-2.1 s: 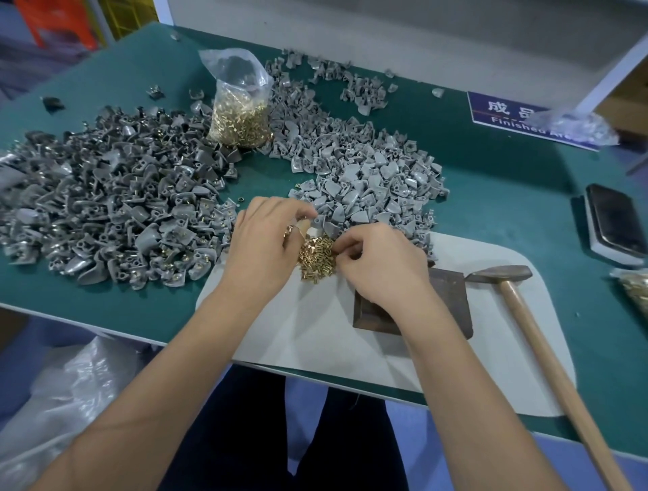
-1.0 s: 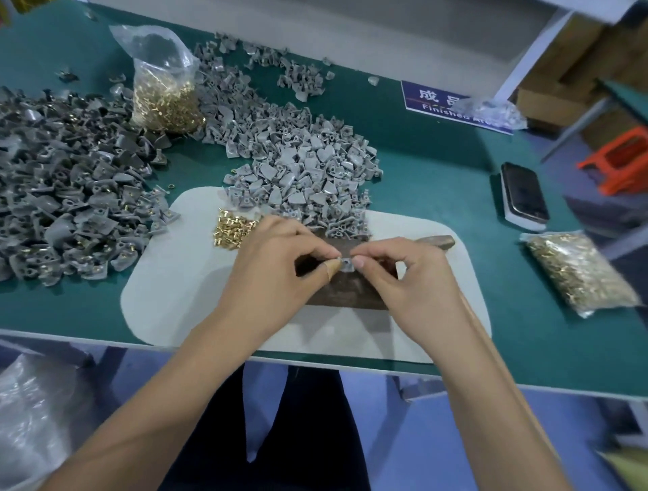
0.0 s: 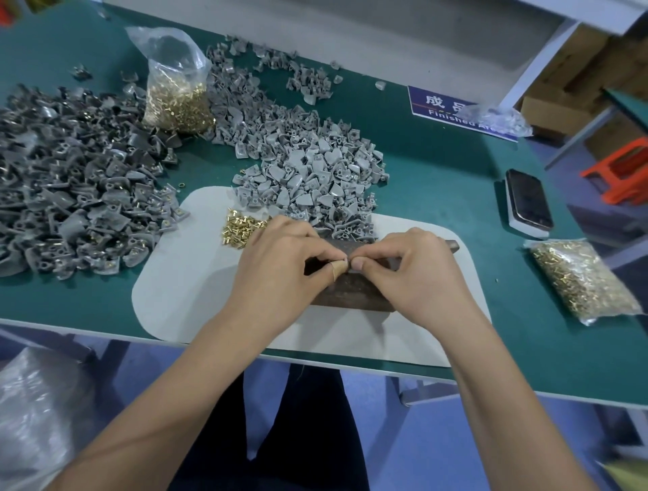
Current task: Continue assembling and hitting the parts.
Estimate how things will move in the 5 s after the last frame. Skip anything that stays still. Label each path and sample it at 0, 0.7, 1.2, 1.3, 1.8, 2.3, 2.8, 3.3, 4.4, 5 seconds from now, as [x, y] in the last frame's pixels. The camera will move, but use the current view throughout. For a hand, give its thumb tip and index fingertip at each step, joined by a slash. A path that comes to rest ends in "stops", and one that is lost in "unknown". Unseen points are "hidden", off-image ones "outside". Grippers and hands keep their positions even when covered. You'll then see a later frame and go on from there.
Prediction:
wooden-handled hammer: [452, 246] [452, 246] [435, 243] [414, 253] [421, 239] [413, 242] [447, 257] [435, 268] stops
small gray plastic part: [348, 264] [356, 266] [355, 266] [355, 266] [355, 266] [355, 266] [342, 251] [232, 238] hidden hidden
left hand: [348, 263]/[347, 255] [350, 263]/[348, 258] [350, 263]/[347, 257] [351, 262]/[348, 257] [351, 261]/[347, 253] [350, 262]/[347, 253] [332, 253]/[331, 256] [221, 245]/[219, 242] [206, 235]/[206, 231] [276, 208]/[270, 196]
right hand: [353, 257]/[346, 259] [436, 252]/[441, 252] [441, 248]/[423, 266] [419, 255]/[402, 261] [429, 245]/[409, 245] [420, 250]/[397, 236] [458, 275]/[446, 249] [359, 234]/[347, 228] [276, 238]/[272, 240] [324, 217]/[317, 210]

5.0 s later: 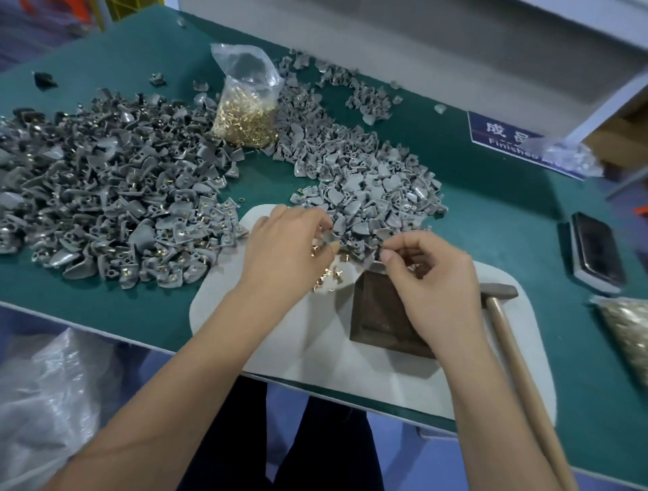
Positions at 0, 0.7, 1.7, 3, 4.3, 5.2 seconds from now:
small gray plastic part: hidden [403, 271] [405, 313] [414, 318] [416, 321] [423, 323]
left hand: [337, 237]/[333, 224] [353, 253]/[353, 245] [381, 291]/[426, 287] [409, 314]/[411, 308] [410, 317]/[409, 309] [415, 317]/[412, 311]
right hand: [388, 255]/[384, 249] [413, 267]/[407, 259] [460, 305]/[460, 308] [416, 315]/[413, 318] [427, 320]/[419, 325] [519, 343]/[524, 335]

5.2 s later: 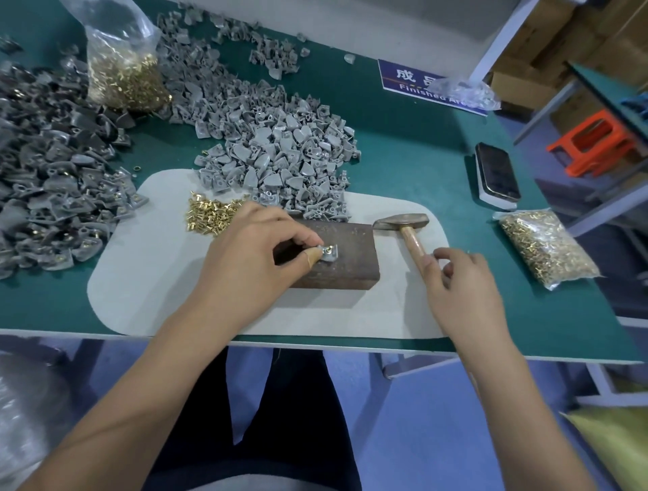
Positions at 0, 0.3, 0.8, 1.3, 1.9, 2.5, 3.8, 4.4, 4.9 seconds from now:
wooden-handled hammer: [413, 243] [406, 246] [413, 250] [407, 235] [399, 225] [383, 209] [410, 206] [421, 217] [427, 223]
small gray plastic part: [329, 253] [329, 254] [330, 254] [330, 236] [329, 232] [329, 232] [329, 234] hidden hidden
left hand: [321, 249]/[319, 245] [321, 249]/[318, 247] [321, 245]/[317, 246] [323, 227]/[317, 227] [326, 224]/[322, 225] [320, 230]/[320, 222] [319, 227]/[319, 222] [103, 214]/[95, 217] [166, 218]/[169, 205]
right hand: [429, 260]/[435, 254] [413, 269]/[420, 257] [413, 265]/[417, 252] [408, 246]/[413, 237] [408, 244]/[400, 239] [396, 232]/[389, 197] [421, 227]/[419, 190] [340, 184]/[327, 176] [290, 172]/[288, 175]

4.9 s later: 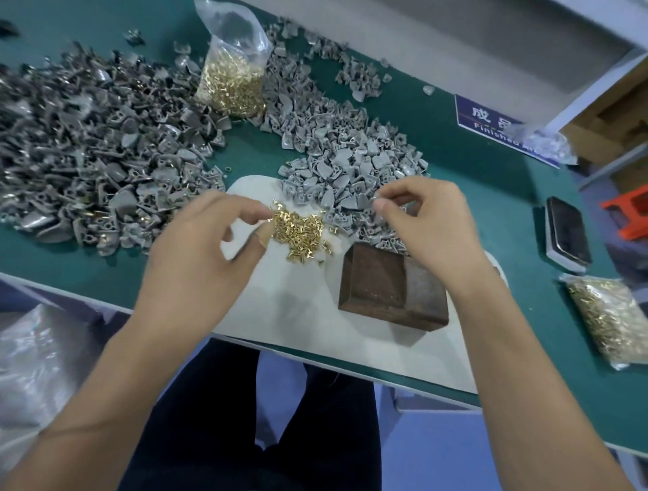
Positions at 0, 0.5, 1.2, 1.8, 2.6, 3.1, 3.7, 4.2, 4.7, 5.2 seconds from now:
small gray plastic part: hidden hidden [344, 252] [404, 274] stops
left hand: [266, 228]/[270, 216] [277, 231]/[283, 213] [341, 241]/[364, 234] [402, 249]/[411, 245] [400, 266]/[401, 262] stops
right hand: [377, 201]/[375, 203] [336, 226]/[337, 234] [392, 225]/[388, 222] [449, 273]/[449, 271] [404, 266]/[400, 267] [414, 260]/[406, 258] [406, 269]/[398, 267] [407, 266]/[401, 273] [408, 273]/[404, 278] [406, 271]/[403, 276]

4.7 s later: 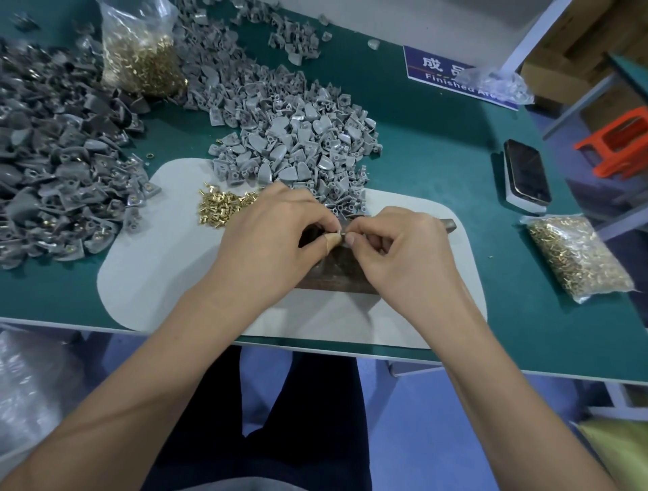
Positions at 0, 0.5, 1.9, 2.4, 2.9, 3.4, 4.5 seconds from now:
wooden-handled hammer: [449, 225] [449, 225] [434, 246] [462, 239] [396, 239] [414, 227] [391, 243]
left hand: [339, 231]/[339, 229] [339, 232]/[337, 228] [332, 237]/[326, 239] [332, 238]/[330, 238] [329, 236]/[323, 236] [332, 235]/[328, 233] [334, 236]/[330, 231]
right hand: [351, 238]/[346, 244] [348, 237]/[346, 242] [445, 263]/[450, 254] [477, 251]/[461, 258] [412, 248]/[402, 232] [432, 240]/[409, 215] [409, 262]/[398, 230]

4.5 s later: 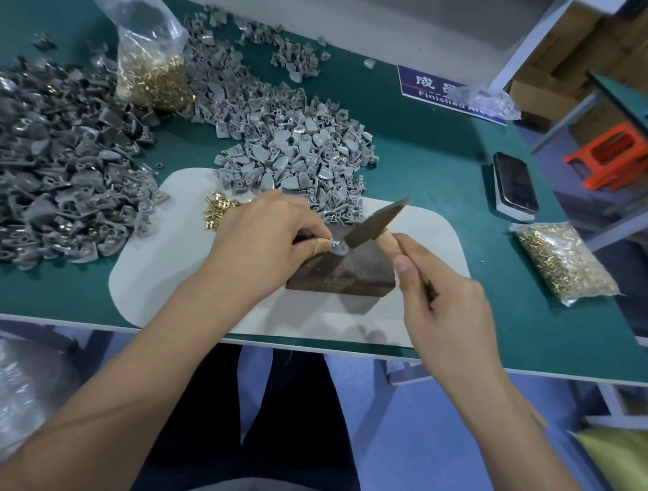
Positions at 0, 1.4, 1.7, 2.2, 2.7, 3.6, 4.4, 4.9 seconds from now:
wooden-handled hammer: [388, 244] [383, 244] [387, 239] [396, 240] [407, 232] [406, 232] [419, 225] [383, 249]
right hand: [405, 263]/[394, 234] [395, 264]/[385, 236] [401, 257]/[394, 229] [408, 259]/[401, 230] [418, 250]/[411, 218] [416, 251]/[408, 216] [432, 245]/[417, 209] [402, 265]/[396, 230]

